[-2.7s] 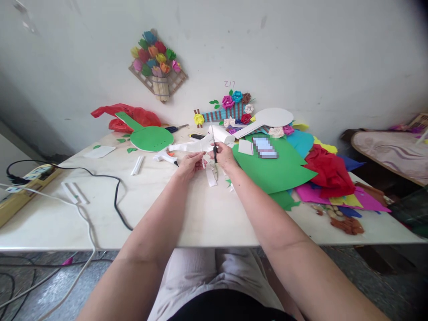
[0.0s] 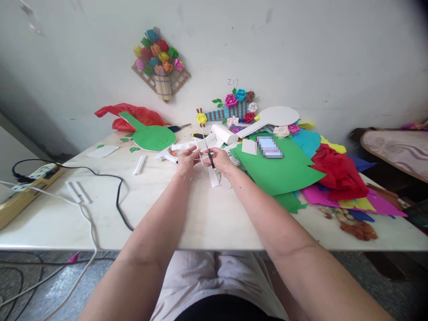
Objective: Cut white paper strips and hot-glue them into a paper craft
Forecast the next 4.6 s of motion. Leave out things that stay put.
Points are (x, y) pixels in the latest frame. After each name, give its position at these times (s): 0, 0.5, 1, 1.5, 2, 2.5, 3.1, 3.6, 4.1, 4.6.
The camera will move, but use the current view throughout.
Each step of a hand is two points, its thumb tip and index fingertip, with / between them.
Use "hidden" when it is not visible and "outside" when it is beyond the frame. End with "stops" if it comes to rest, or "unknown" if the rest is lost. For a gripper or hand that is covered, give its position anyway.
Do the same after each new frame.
black-handled scissors: (209, 154) (209, 153) (211, 154) (212, 159) (212, 159) (212, 159) (211, 158) (212, 156) (217, 152) (219, 150)
narrow white paper strip: (199, 154) (200, 154) (197, 153) (184, 144) (183, 145) (183, 145) (182, 146) (184, 147) (200, 157) (200, 158)
left hand: (200, 150)/(198, 147) (202, 150)/(200, 148) (197, 149)/(195, 148) (188, 145)/(185, 145) (187, 145)/(184, 145) (186, 146)/(183, 146) (186, 146)/(182, 146) (188, 146)/(185, 146) (201, 150)/(200, 148) (204, 152)/(202, 150)
right hand: (203, 161)/(204, 153) (204, 160)/(204, 152) (204, 159)/(206, 158) (211, 169)/(212, 160) (214, 168)/(214, 160) (214, 167)/(214, 161) (213, 166)/(215, 161) (213, 164)/(215, 159) (213, 157)/(216, 158) unknown

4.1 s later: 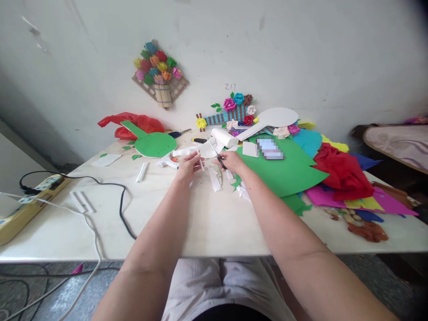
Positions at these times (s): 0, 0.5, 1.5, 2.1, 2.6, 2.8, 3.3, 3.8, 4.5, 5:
narrow white paper strip: (201, 161) (201, 162) (210, 159) (212, 162) (213, 162) (213, 162) (213, 162) (210, 163) (208, 159) (205, 162)
left hand: (202, 155)/(201, 153) (205, 157)/(203, 155) (210, 162)/(209, 159) (214, 163)/(215, 164) (214, 163)/(214, 166) (213, 162)/(213, 167) (213, 162)/(214, 166) (207, 156)/(210, 157) (205, 154)/(205, 157) (200, 154)/(200, 155)

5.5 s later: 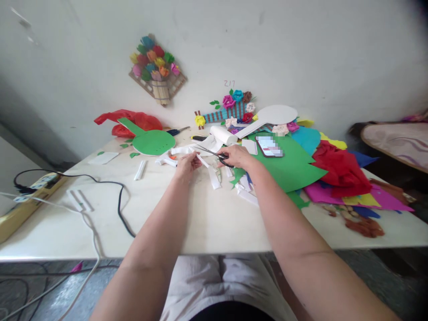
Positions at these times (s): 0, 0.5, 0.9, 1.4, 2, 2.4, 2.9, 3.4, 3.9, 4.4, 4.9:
black-handled scissors: (217, 156) (215, 159) (214, 160) (213, 160) (215, 156) (217, 155) (222, 159) (228, 162) stops
right hand: (218, 165)/(217, 156) (222, 165)/(217, 158) (222, 164)/(215, 158) (221, 164)/(214, 159) (218, 162)/(218, 157) (220, 165)/(223, 161) (210, 158)/(209, 159) (202, 163)/(202, 164) stops

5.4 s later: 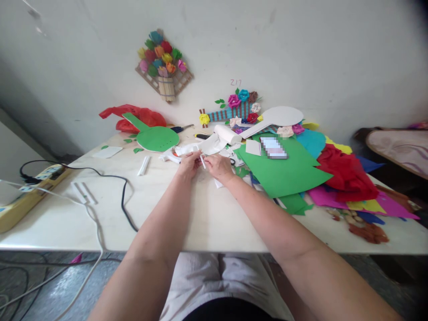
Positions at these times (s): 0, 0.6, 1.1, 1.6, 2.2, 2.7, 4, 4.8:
narrow white paper strip: (203, 161) (204, 162) (204, 162) (205, 162) (205, 162) (205, 163) (206, 161) (212, 164)

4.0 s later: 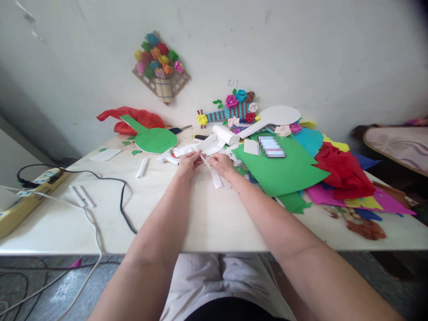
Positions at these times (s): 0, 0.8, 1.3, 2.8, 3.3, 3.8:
narrow white paper strip: (205, 161) (211, 165) (212, 167) stops
left hand: (202, 152)/(202, 153) (207, 152)/(206, 154) (208, 156)/(208, 157) (198, 153)/(200, 153) (206, 154)/(208, 158) (208, 159)/(206, 160)

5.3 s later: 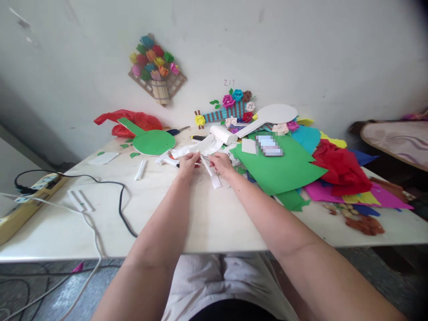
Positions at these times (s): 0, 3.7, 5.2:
narrow white paper strip: (205, 164) (187, 149) (187, 156)
white hot glue gun: (167, 160) hidden (145, 163)
right hand: (209, 156)/(211, 164) (186, 150)/(186, 152) (189, 153)/(189, 155)

